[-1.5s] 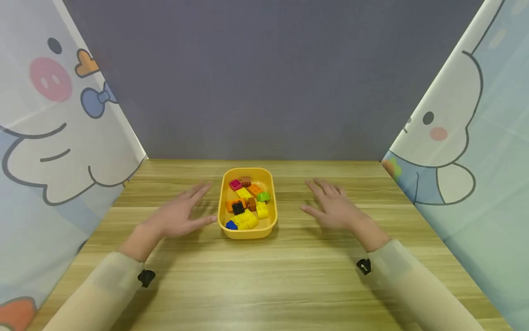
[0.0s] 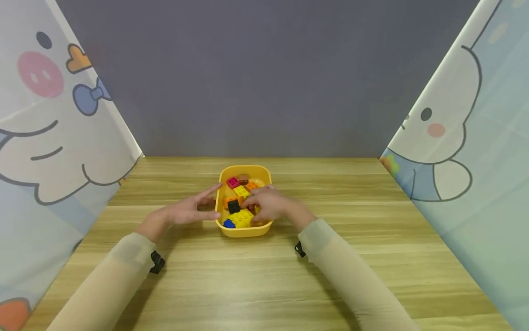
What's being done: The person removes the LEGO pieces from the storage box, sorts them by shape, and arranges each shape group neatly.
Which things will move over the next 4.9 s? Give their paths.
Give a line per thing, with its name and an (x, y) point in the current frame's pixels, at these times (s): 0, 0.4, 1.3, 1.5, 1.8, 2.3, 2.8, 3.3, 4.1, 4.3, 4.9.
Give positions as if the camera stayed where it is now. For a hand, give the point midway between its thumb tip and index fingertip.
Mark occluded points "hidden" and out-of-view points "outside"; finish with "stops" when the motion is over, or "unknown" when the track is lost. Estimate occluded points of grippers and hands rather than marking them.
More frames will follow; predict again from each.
yellow rectangular LEGO brick: (246, 216) (247, 217) (244, 207) (249, 197) (274, 181) (289, 182) (283, 191) stops
right hand: (242, 219) (241, 221) (238, 210) (245, 200) (271, 183) (287, 183) (280, 192) (281, 192) (285, 186) (282, 184) (246, 199)

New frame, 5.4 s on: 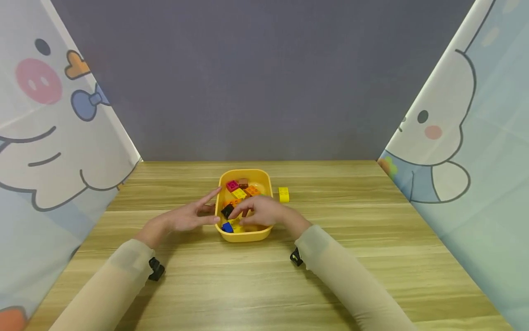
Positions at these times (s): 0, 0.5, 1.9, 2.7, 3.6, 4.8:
yellow rectangular LEGO brick: (236, 225) (237, 223) (236, 216) (243, 196) (299, 189) (299, 193)
right hand: (232, 226) (233, 227) (230, 220) (240, 198) (299, 189) (299, 192)

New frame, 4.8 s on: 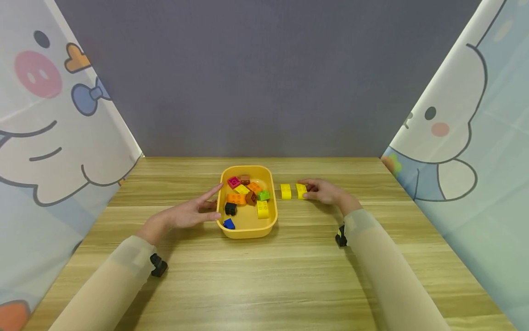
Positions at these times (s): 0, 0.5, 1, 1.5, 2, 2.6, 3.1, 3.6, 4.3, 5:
orange rectangular LEGO brick: (236, 200) (236, 200) (236, 200) (236, 200) (236, 200) (241, 205) (242, 207) (239, 195) (259, 175) (310, 178)
right hand: (301, 189) (304, 186) (288, 177) (238, 189) (233, 201) (235, 208) (235, 211) (235, 196) (257, 177) (309, 180)

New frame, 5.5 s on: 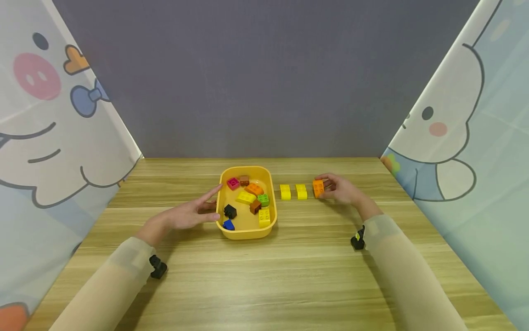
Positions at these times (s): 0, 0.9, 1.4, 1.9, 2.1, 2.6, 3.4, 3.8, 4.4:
right hand: (319, 189) (317, 190) (317, 190) (319, 188) (319, 180) (283, 176) (242, 186) (242, 198) (241, 201)

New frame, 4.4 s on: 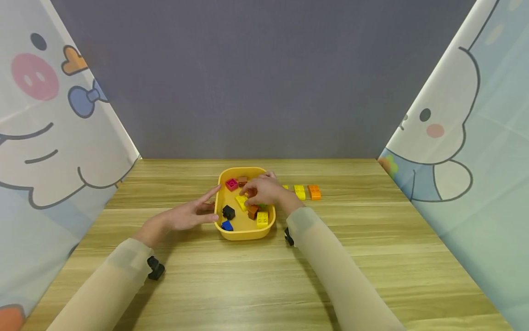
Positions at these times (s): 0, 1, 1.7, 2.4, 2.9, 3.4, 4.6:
yellow rectangular LEGO brick: (242, 201) (243, 200) (247, 179) (297, 175) (323, 178) (333, 185) (330, 192)
right hand: (240, 202) (238, 203) (245, 181) (298, 177) (323, 180) (335, 188) (333, 192)

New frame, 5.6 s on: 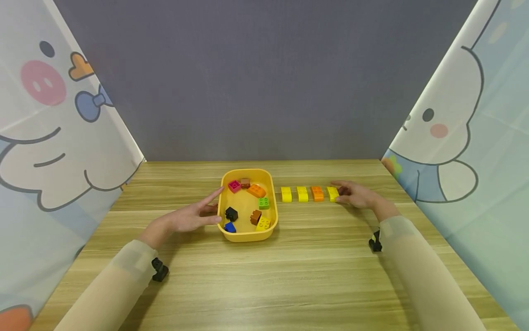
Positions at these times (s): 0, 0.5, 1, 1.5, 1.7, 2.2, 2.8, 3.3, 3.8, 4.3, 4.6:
orange rectangular LEGO brick: (256, 191) (256, 191) (256, 191) (256, 191) (256, 191) (255, 192) (250, 196) (249, 199) stops
right hand: (336, 193) (332, 185) (301, 183) (270, 185) (259, 184) (248, 186) (243, 191) (243, 199) (241, 203) stops

